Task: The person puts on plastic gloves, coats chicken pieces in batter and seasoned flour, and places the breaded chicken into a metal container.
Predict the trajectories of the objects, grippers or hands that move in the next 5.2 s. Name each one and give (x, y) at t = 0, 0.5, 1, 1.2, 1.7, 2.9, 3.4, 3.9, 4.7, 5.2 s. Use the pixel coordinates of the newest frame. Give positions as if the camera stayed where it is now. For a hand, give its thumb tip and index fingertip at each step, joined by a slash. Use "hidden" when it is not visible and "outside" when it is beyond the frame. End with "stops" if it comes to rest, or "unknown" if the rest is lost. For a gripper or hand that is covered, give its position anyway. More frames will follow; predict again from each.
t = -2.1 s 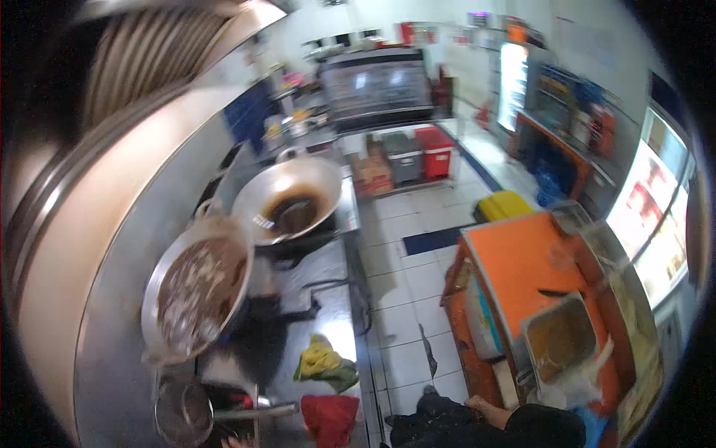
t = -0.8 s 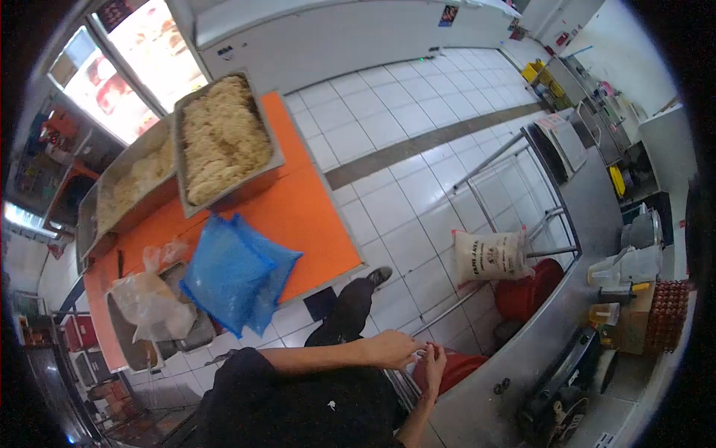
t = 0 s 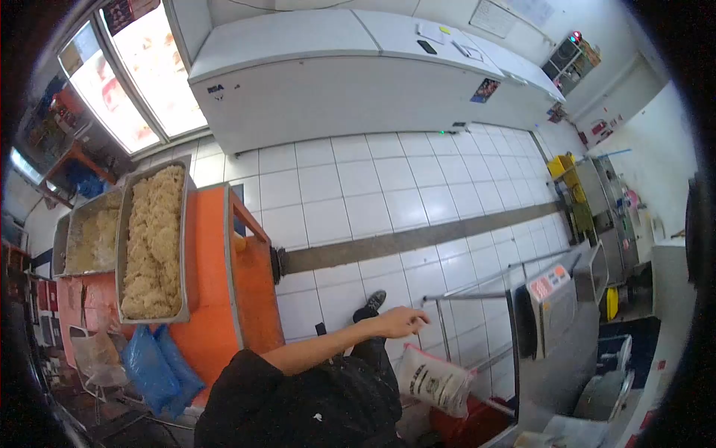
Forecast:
left hand: (415, 325)/(420, 319) (300, 224)/(298, 225) (266, 128)/(266, 129) (253, 93)/(255, 94) (184, 129)/(184, 134) (92, 231)/(96, 234) (76, 228)/(78, 232) (72, 221)/(74, 225) (77, 229)/(75, 229) (69, 223)/(71, 234)
right hand: (408, 394)/(407, 394) (414, 204)/(414, 205) (337, 99)/(332, 102) (292, 74)/(294, 75) (189, 76)/(190, 79) (62, 182)/(63, 185) (71, 214)/(72, 222) (71, 220)/(71, 224) (72, 232)/(74, 233) (68, 217)/(66, 225)

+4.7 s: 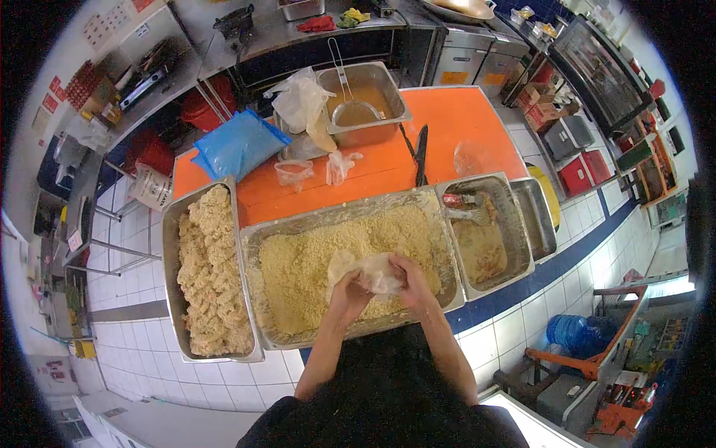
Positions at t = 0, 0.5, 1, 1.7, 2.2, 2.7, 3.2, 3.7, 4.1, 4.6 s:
left hand: (352, 269)/(363, 268) (363, 272)/(368, 255) (363, 269)/(364, 258) (358, 277)/(367, 269) (353, 264)/(356, 255) (354, 262)/(355, 257) (348, 258)/(363, 253) (321, 254)/(318, 252) (351, 282)/(339, 284) (358, 275)/(355, 270)
right hand: (393, 260)/(386, 261) (377, 283)/(383, 267) (387, 274)/(385, 272) (386, 264)/(381, 266) (363, 277)/(366, 268) (367, 292)/(366, 287) (362, 297)/(357, 295) (361, 306)/(353, 297) (364, 266)/(360, 266) (390, 265)/(388, 261)

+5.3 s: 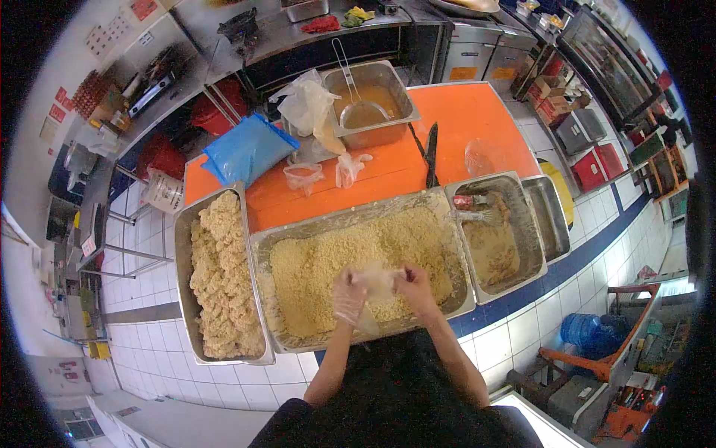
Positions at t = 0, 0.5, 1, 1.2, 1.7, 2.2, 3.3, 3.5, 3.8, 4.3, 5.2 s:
left hand: (366, 276)/(362, 272) (373, 287)/(363, 293) (398, 294)/(392, 283) (416, 304)/(407, 280) (457, 313)/(443, 313) (498, 357)/(493, 355) (354, 312)/(347, 320) (359, 312)/(353, 313) (373, 316)/(365, 313) (450, 308)/(446, 304) (510, 299)/(508, 301)
right hand: (392, 277)/(393, 281) (394, 275)/(401, 275) (416, 287)/(416, 273) (450, 290)/(454, 276) (473, 348)/(482, 340) (506, 333)/(513, 320) (394, 303)/(403, 301) (376, 316)/(381, 308) (388, 287)/(374, 280) (460, 264)/(431, 266) (518, 245)/(488, 246)

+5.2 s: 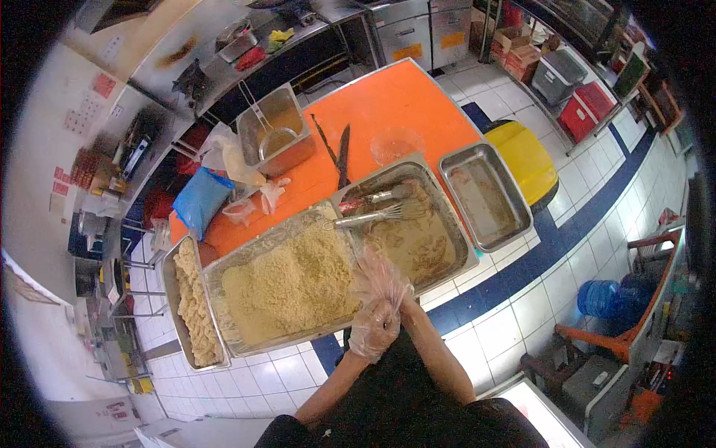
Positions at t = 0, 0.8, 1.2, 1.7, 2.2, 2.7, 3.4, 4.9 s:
red-handled metal tongs: (367, 202) (367, 202) (374, 197) (390, 203) (363, 254) (380, 267) (394, 237) (381, 236)
metal whisk: (378, 216) (378, 206) (397, 244) (442, 243) (435, 215) (441, 220) (456, 262) (454, 267)
left hand: (392, 312)/(386, 315) (358, 274)/(351, 271) (358, 207)/(354, 196) (389, 207)/(386, 198) (359, 244)/(355, 239) (378, 274)/(372, 269) (415, 224)/(404, 220) (365, 193)/(365, 198)
right hand: (390, 249)/(350, 257) (358, 224)/(351, 208) (388, 237)/(387, 231) (445, 226)/(446, 227) (449, 187)/(445, 201) (459, 197)/(455, 207) (476, 239)/(467, 249) (470, 244)/(463, 256)

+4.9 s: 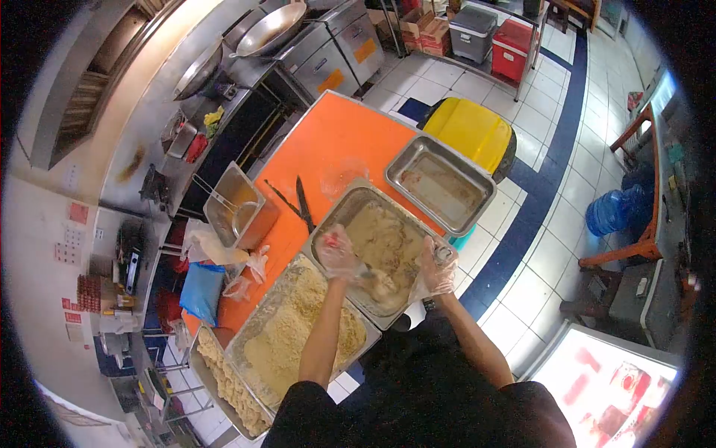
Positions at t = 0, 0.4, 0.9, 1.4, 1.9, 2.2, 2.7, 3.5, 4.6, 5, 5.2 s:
red-handled metal tongs: (358, 264) (359, 269) (286, 283) (307, 348) (371, 259) (338, 260) (340, 247) (272, 329) (310, 262) (329, 246) (329, 246)
metal whisk: (433, 263) (433, 262) (435, 257) (435, 262) (432, 266) (431, 263) (434, 266) (438, 261) (368, 199) (362, 209) (362, 209)
battered chicken piece: (381, 283) (382, 290) (361, 281) (325, 317) stops
battered chicken piece: hidden hidden hidden hidden hidden (374, 277) (369, 264) (292, 301) hidden hidden (294, 311)
left hand: (324, 234)/(325, 239) (325, 240)/(330, 247) (236, 278)/(244, 282) (281, 347)/(291, 348) (371, 239)/(367, 243) (325, 226)/(326, 237) (301, 224)/(309, 231) (234, 328)/(236, 327) (266, 281)/(276, 278) (299, 311)/(294, 309) (303, 370)/(299, 364)
right hand: (429, 239)/(429, 253) (431, 238)/(431, 251) (426, 240)/(424, 250) (425, 242)/(425, 252) (425, 249)/(424, 256) (428, 247)/(425, 255) (429, 248)/(426, 252) (427, 247)/(426, 256) (387, 197)/(391, 192) (386, 254)/(387, 249) (346, 318)/(346, 313)

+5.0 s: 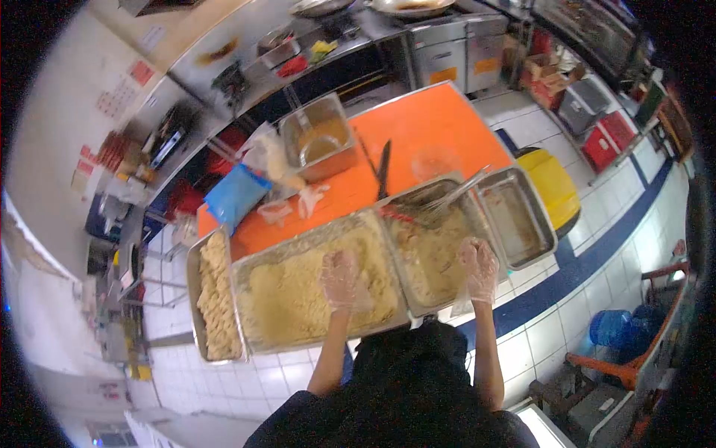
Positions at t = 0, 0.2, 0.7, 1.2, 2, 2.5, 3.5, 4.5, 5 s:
battered chicken piece: (360, 281) (360, 281) hidden hidden hidden hidden (332, 284) hidden hidden
battered chicken piece: hidden (349, 259) hidden hidden hidden hidden (276, 303) hidden hidden
left hand: (347, 261)/(341, 257) (303, 320)/(301, 312) (325, 303)/(319, 283) (352, 250)/(353, 246) (306, 269)/(303, 270) (332, 283)/(328, 277) (299, 296)/(299, 289) (307, 269)/(306, 269) (323, 278)/(316, 272)
right hand: (467, 249)/(467, 245) (399, 289)/(399, 285) (367, 292)/(375, 297) (369, 295)/(376, 291) (345, 264)/(353, 262) (328, 274)/(336, 266) (323, 285)/(337, 277) (318, 264)/(322, 251) (330, 277)/(335, 267)

